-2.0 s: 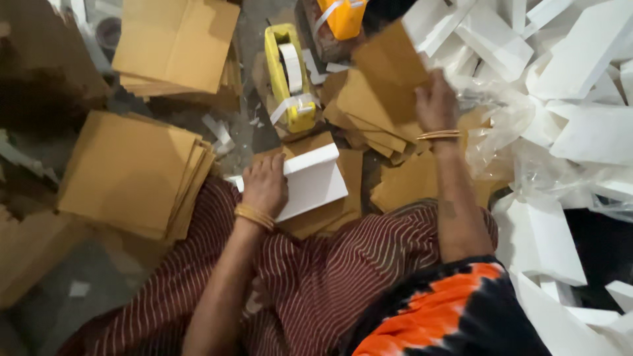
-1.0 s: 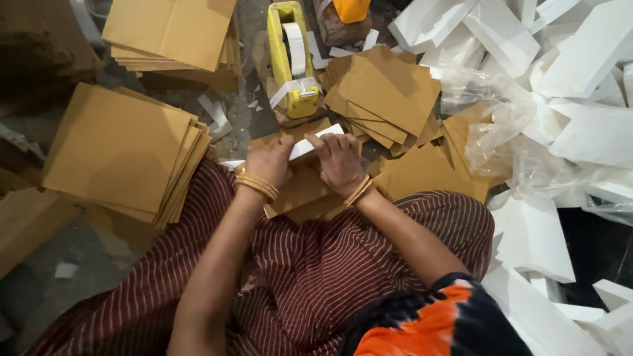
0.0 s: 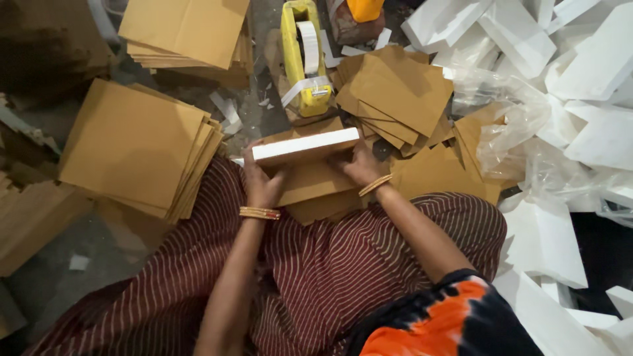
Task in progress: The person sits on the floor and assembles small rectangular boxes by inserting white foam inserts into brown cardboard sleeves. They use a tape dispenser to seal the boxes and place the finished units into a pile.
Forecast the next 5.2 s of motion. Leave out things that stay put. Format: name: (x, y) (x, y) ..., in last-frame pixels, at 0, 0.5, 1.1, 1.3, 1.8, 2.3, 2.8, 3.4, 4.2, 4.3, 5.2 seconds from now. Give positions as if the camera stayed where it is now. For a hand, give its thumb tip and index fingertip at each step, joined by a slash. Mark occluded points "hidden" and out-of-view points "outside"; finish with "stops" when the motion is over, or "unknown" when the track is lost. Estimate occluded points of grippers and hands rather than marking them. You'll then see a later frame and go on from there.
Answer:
white L-shaped foam insert: (305, 144) (303, 142) (305, 136) (310, 133) (311, 130) (308, 126) (308, 128) (311, 134) (320, 139) (321, 137) (315, 130)
small brown cardboard sheet: (311, 170) (308, 166) (316, 161) (321, 159) (322, 153) (318, 154) (318, 154) (320, 158) (325, 166) (326, 164) (319, 157)
left hand: (287, 165)/(261, 141) (272, 159)/(260, 145) (277, 153)/(279, 133) (301, 141)/(303, 124) (303, 139)/(304, 122) (299, 133)/(299, 119) (298, 134)/(298, 114) (300, 138)/(303, 123) (311, 143)/(315, 130) (311, 140)/(316, 128) (279, 157)/(277, 134)
right hand: (330, 160)/(341, 139) (332, 151)/(345, 125) (338, 147)/(347, 123) (333, 147)/(343, 129) (326, 75)/(324, 83) (336, 146)/(334, 144) (348, 139)/(353, 135) (328, 111)/(327, 118) (348, 147)/(349, 120) (348, 149)/(347, 122) (328, 80)/(327, 82)

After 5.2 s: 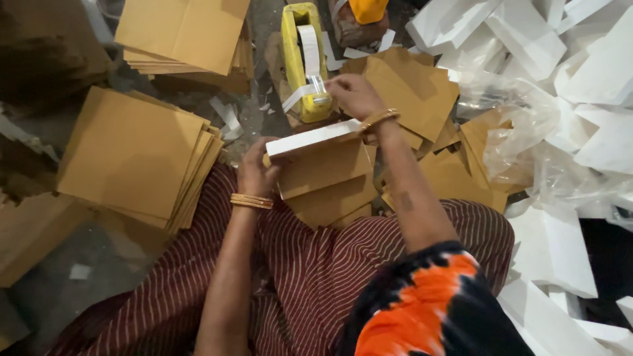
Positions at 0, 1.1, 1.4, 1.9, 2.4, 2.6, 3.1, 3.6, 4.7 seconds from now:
white L-shaped foam insert: (314, 136) (359, 129) (355, 130) (355, 136) (346, 150) (348, 147) (340, 118) (308, 147) (308, 148)
small brown cardboard sheet: (318, 163) (365, 156) (342, 162) (346, 163) (344, 177) (342, 179) (339, 160) (317, 173) (317, 177)
left hand: (278, 163)/(276, 141) (324, 145)/(314, 129) (317, 154)/(311, 132) (314, 157)/(305, 140) (309, 164)/(306, 147) (312, 162)/(305, 145) (310, 162)/(300, 134) (301, 156)/(303, 133) (306, 157)/(303, 132)
right hand: (326, 87)/(326, 89) (324, 159)/(322, 155) (339, 129)/(344, 126) (313, 130)/(321, 126) (322, 132)/(327, 120) (332, 164)/(327, 138) (352, 162)/(357, 151) (337, 90)/(333, 92) (339, 156)/(349, 147)

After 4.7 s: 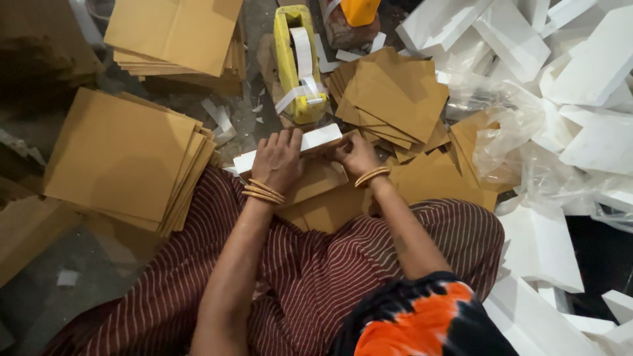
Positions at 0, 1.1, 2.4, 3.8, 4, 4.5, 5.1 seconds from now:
white L-shaped foam insert: (302, 144) (317, 167) (342, 123) (338, 135) (341, 149) (340, 153) (416, 90)
small brown cardboard sheet: (312, 173) (317, 191) (335, 158) (338, 162) (340, 174) (340, 179) (432, 97)
creased brown cardboard sheet: hidden (320, 152) hidden hidden (333, 139) (334, 139) hidden
left hand: (300, 154)/(296, 129) (313, 168)/(319, 150) (296, 147)/(294, 125) (293, 152)/(297, 130) (295, 155)/(302, 137) (295, 159)/(300, 143) (303, 178)/(288, 148)
right hand: (333, 152)/(343, 143) (336, 145)/(334, 133) (319, 138)/(318, 138) (309, 125)/(314, 121) (313, 138)/(316, 135) (341, 124)/(351, 111) (436, 122)/(439, 113)

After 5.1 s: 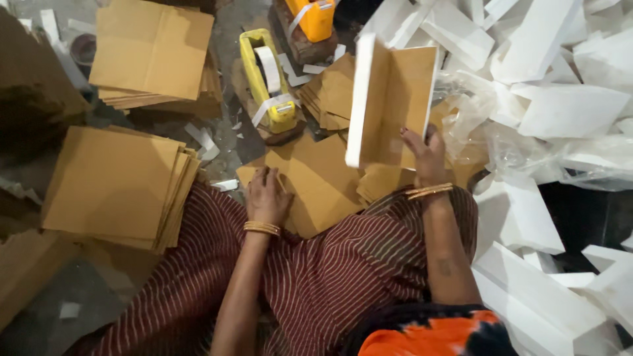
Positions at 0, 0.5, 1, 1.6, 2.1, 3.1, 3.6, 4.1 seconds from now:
white L-shaped foam insert: (396, 17) (396, 17) (396, 17) (430, 24) (298, 196) (301, 209) (295, 186) (286, 179)
creased brown cardboard sheet: (302, 188) (302, 188) (302, 188) (303, 191) (280, 163) (263, 180) hidden hidden
left hand: (290, 194)/(273, 167) (295, 200)/(281, 163) (296, 198)/(290, 157) (291, 201)/(281, 164) (253, 182)/(243, 167) (283, 202)/(282, 195) (279, 183)/(276, 160) (271, 175)/(267, 159)
right hand: (402, 128)/(405, 121) (190, 242)/(173, 227) (387, 61)/(407, 36) (449, 25)/(452, 23) (348, 173)/(334, 157) (329, 188)/(304, 153) (313, 174)/(318, 138) (310, 173)/(313, 131)

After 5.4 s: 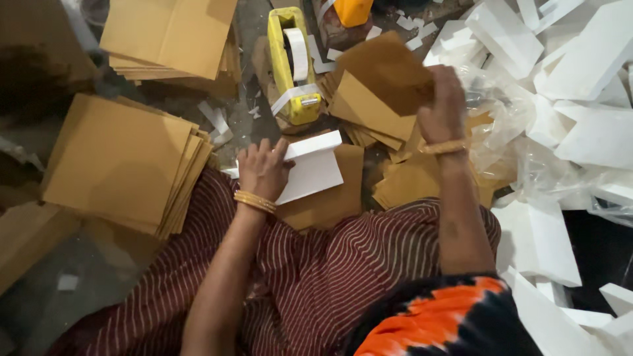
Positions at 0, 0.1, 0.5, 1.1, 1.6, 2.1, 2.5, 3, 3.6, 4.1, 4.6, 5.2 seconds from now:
white L-shaped foam insert: (302, 166) (300, 172) (296, 154) (297, 155) (295, 158) (293, 153) (294, 152) (292, 149) (291, 153) (311, 178) (309, 156) (320, 145)
small brown cardboard sheet: (386, 72) (371, 100) (302, 198) (303, 191) (305, 187) (305, 180) (306, 179) (303, 178) (304, 180) (316, 206) (317, 190) (328, 174)
left hand: (291, 164)/(282, 146) (290, 169)/(281, 147) (294, 171)/(281, 151) (282, 167)/(282, 154) (280, 174)/(280, 155) (282, 173)/(281, 149) (279, 164)/(281, 149) (281, 161)/(281, 149) (283, 168)/(281, 149) (301, 176)/(302, 162) (287, 171)/(296, 151) (285, 163)/(288, 145)
right hand: (430, 101)/(427, 77) (415, 114)/(418, 106) (310, 187)/(306, 179) (308, 168)/(312, 128) (322, 165)/(327, 128) (335, 132)/(325, 111) (312, 106)/(315, 107) (324, 155)/(325, 159) (318, 123)/(316, 128) (341, 158)/(335, 150) (336, 166)/(332, 148) (308, 92)/(309, 93)

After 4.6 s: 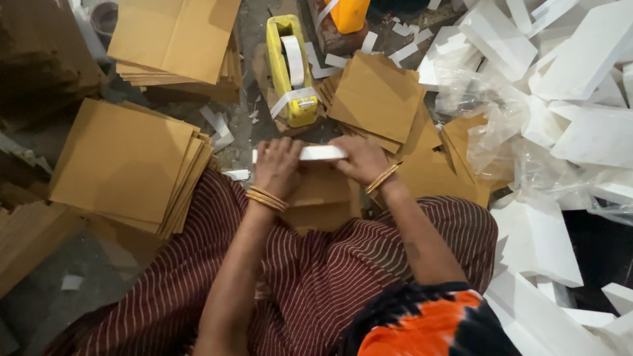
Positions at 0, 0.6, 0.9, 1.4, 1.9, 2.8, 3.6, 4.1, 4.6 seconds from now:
white L-shaped foam insert: (309, 152) (319, 140) (339, 132) (342, 132) (357, 129) (334, 152) (346, 114) (285, 156) (287, 152)
creased brown cardboard sheet: hidden hidden hidden hidden hidden (313, 149) (379, 121) hidden hidden
small brown cardboard sheet: (316, 184) (327, 168) (350, 157) (356, 159) (342, 164) (334, 182) (338, 149) (304, 181) (305, 179)
left hand: (288, 167)/(296, 147) (286, 157)/(289, 140) (301, 149)/(299, 135) (316, 148)/(302, 135) (304, 154)/(304, 128) (296, 169)/(295, 152) (326, 160)/(310, 135) (288, 152)/(299, 129) (293, 165)/(286, 138)
right hand: (335, 162)/(331, 145) (308, 90)/(310, 92) (314, 158)/(312, 157) (314, 163)/(310, 160) (311, 119)/(321, 125) (313, 156)/(316, 135) (379, 165)/(396, 141) (344, 165)/(349, 153) (309, 95)/(310, 101)

